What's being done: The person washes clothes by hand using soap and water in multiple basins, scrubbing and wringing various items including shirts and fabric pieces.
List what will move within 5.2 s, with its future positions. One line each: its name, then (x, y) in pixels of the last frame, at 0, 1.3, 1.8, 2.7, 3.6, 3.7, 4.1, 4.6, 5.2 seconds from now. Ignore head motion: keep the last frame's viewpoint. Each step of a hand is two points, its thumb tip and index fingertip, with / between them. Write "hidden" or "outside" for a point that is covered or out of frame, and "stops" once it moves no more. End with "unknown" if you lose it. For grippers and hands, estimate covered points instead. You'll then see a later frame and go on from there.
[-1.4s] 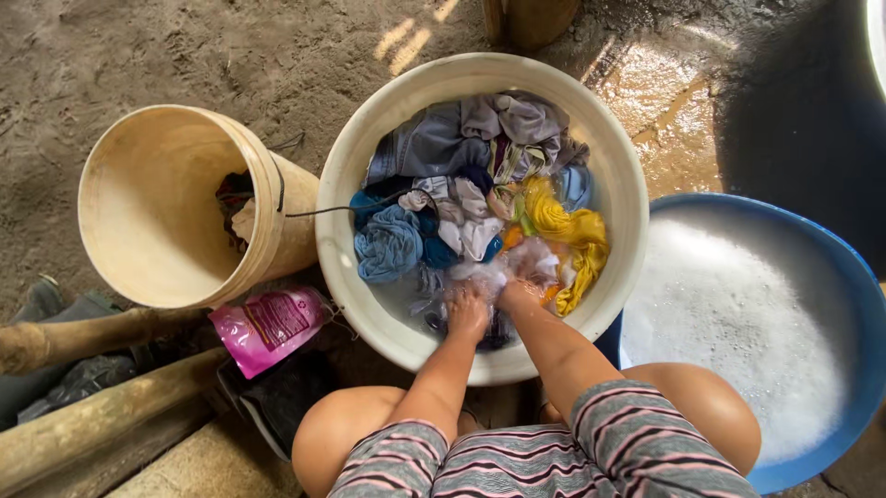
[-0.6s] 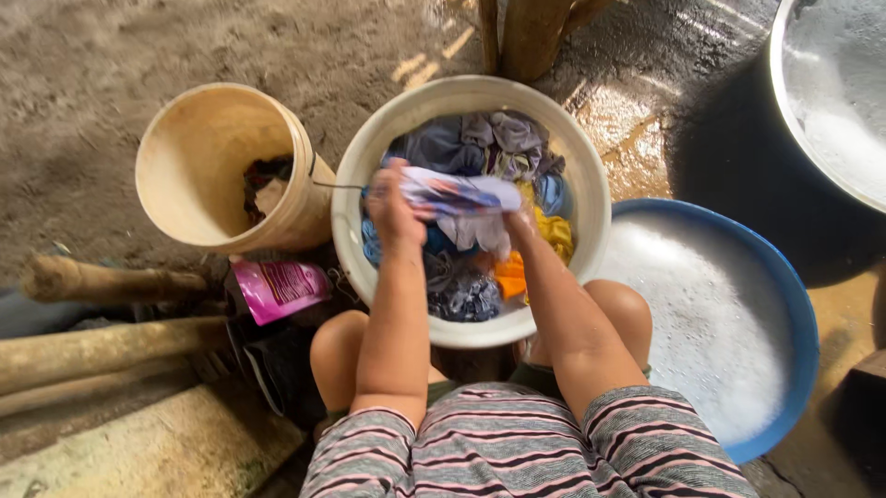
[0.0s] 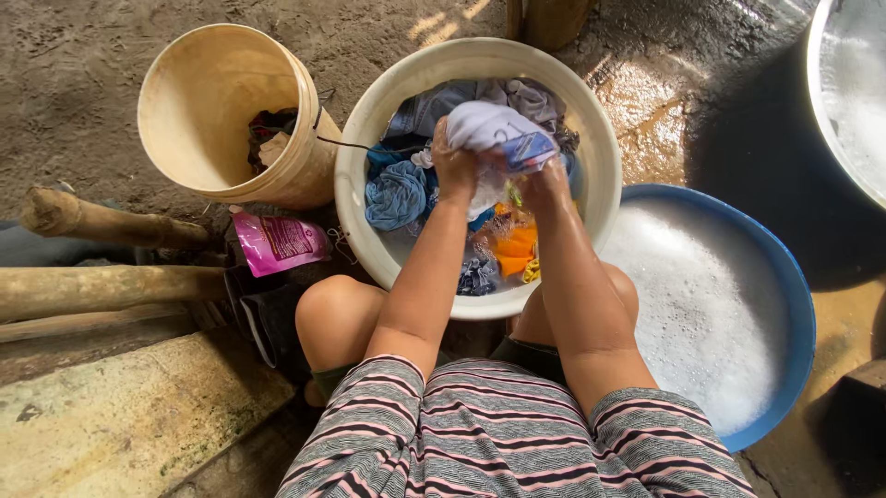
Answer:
white printed garment: (496, 134) (484, 191) (499, 218) (275, 137) stops
dark gray patterned garment: (475, 274) (475, 274) (475, 274) (475, 274) (480, 222) (479, 216) (479, 232) (478, 261) (482, 182)
left hand: (468, 130)/(457, 114) (478, 174)/(471, 170) (523, 214)/(512, 207) (345, 178)/(327, 189) (506, 216)/(495, 203) (507, 214)/(491, 203) (450, 232)/(437, 217) (487, 270)/(476, 250) (443, 194)/(425, 170)
right hand: (535, 138)/(518, 122) (506, 166)/(491, 172) (500, 176)/(474, 189) (410, 162)/(409, 163) (498, 190)/(476, 196) (490, 222)/(484, 207) (501, 214)/(513, 199) (488, 265)/(494, 247) (509, 167)/(510, 152)

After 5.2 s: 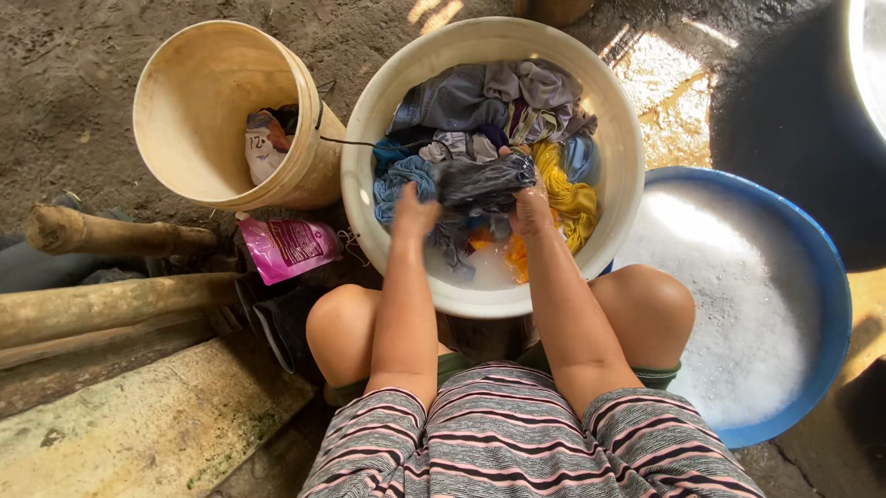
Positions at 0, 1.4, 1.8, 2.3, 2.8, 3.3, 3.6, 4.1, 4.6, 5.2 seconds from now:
dark gray patterned garment: (478, 191) (476, 198) (486, 194) (476, 239) (383, 182) (262, 147) stops
small gray-blue cloth: hidden hidden hidden hidden hidden (467, 257) (462, 229) (468, 196) (466, 206) (466, 206)
orange garment: (512, 252) (512, 252) (512, 252) (512, 252) (512, 252) (512, 252) (512, 252) (512, 252) (530, 221) (579, 189)
left hand: (437, 202)/(418, 178) (464, 188)/(459, 173) (495, 195)/(499, 172) (528, 283)/(531, 276) (337, 176)/(334, 169) (432, 174)/(427, 172) (474, 227)/(453, 222) (476, 178)/(474, 189) (492, 228)/(492, 233) (575, 212)/(560, 214)
right hand: (505, 175)/(506, 157) (496, 170)/(481, 174) (494, 155)/(469, 168) (470, 251)/(465, 247) (405, 147)/(391, 160) (454, 211)/(458, 207) (489, 227)/(490, 228) (485, 193)/(472, 197) (509, 240)/(510, 237) (565, 191)/(546, 185)

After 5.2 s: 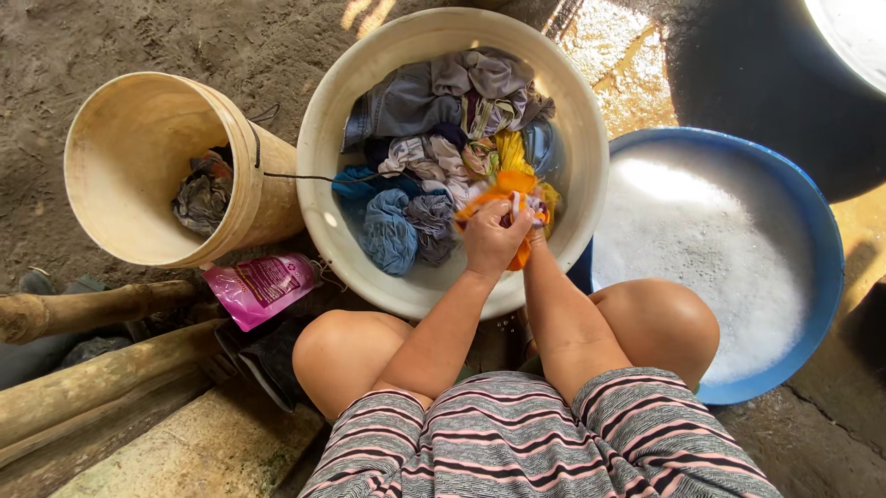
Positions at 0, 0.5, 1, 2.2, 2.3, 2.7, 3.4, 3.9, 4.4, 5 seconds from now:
orange garment: (507, 210) (482, 236) (514, 235) (485, 177) (485, 182) (456, 166) (449, 198) (448, 194) (486, 249) (358, 197)
left hand: (528, 212)/(515, 215) (460, 225)/(449, 228) (474, 264)/(470, 241) (457, 217)/(413, 180) (478, 218)/(465, 183) (431, 157)/(422, 145) (411, 179)/(425, 169) (433, 193)/(411, 152) (500, 263)/(489, 254) (286, 225)/(289, 213)
right hand: (524, 184)/(504, 181) (494, 201)/(508, 195) (488, 267)/(506, 228) (524, 155)/(508, 147) (513, 163)/(489, 157) (497, 178)/(468, 167) (472, 168)/(461, 164) (474, 169)/(438, 175) (462, 208)/(448, 211) (354, 173)/(335, 187)

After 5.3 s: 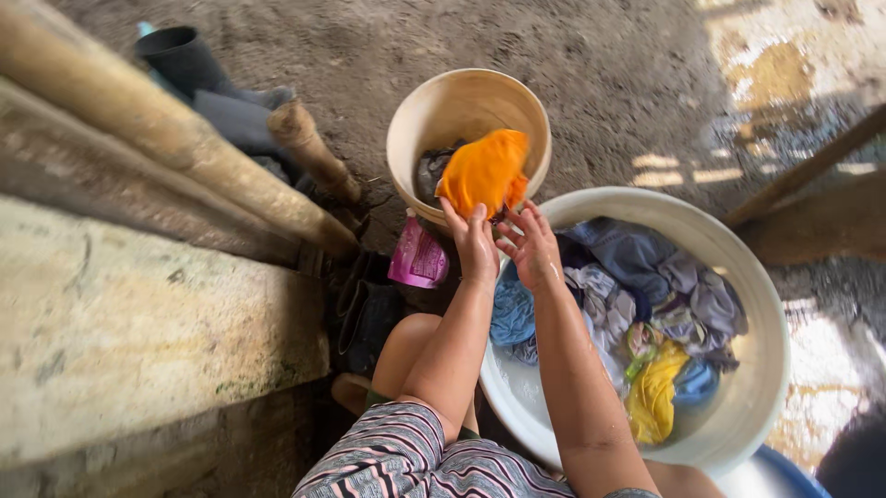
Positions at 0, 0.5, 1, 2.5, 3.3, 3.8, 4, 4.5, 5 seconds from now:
orange garment: (483, 172) (489, 121) stops
yellow garment: (655, 391) (640, 342) (608, 357) (638, 310) (663, 322) (620, 317) (618, 326) (617, 356) (548, 263)
left hand: (477, 206)/(448, 188) (615, 362)/(630, 358) (569, 355)/(564, 346) (577, 270)/(583, 245) (608, 323)/(614, 279) (599, 290)/(593, 281) (604, 302)/(600, 291) (611, 348)/(615, 351) (512, 236)/(518, 232)
right hand: (528, 214)/(522, 204) (578, 365)/(615, 364) (593, 362)/(590, 352) (634, 326)/(652, 298) (687, 325)/(673, 288) (644, 311)/(630, 300) (631, 307)/(614, 294) (603, 302)/(578, 303) (587, 248)/(561, 243)

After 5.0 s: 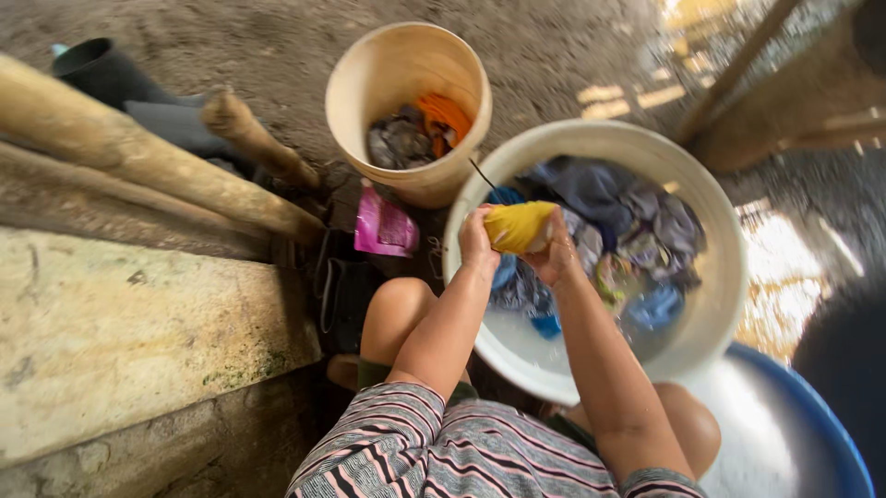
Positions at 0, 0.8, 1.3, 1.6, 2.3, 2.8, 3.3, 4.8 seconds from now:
yellow garment: (519, 227) (447, 121) stops
green and pink cloth: (613, 282) (613, 282) (608, 291) (604, 284) (607, 282) (638, 292) (706, 269) (672, 239)
left hand: (483, 208)/(489, 203) (521, 304)/(522, 279) (537, 304)/(550, 285) (537, 315)/(528, 308) (563, 282)/(571, 257) (593, 310)/(581, 309) (633, 303)/(628, 260) (574, 217)/(580, 209)
right hand: (557, 208)/(532, 208) (506, 336)/(504, 336) (544, 325)/(552, 313) (564, 302)/(586, 297) (493, 324)/(492, 323) (609, 286)/(597, 269) (636, 258)/(612, 236) (643, 262)/(656, 252)

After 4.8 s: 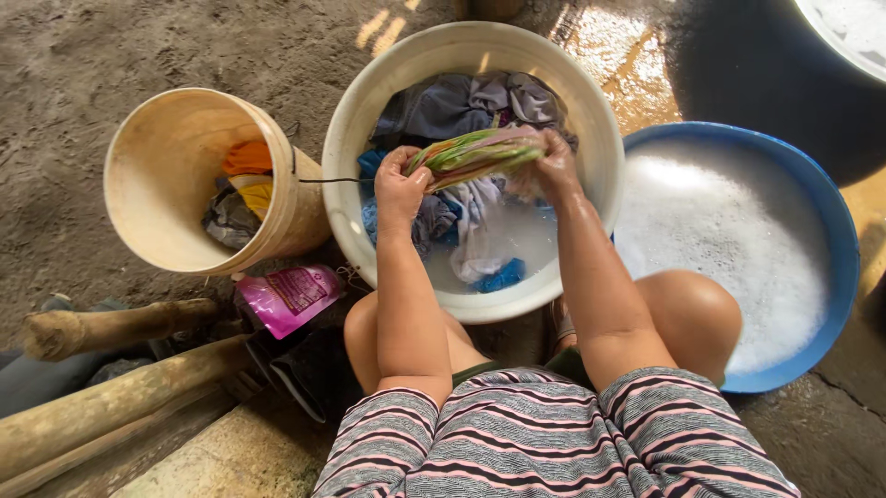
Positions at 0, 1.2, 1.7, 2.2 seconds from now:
green and pink cloth: (473, 155) (464, 139) (455, 154) (457, 163)
left hand: (427, 171)/(427, 160) (455, 173)/(420, 142) (417, 152)/(415, 138) (450, 166)/(440, 134)
right hand: (516, 155)/(520, 137) (517, 94)/(467, 95) (486, 123)/(474, 121) (476, 120)/(433, 154)

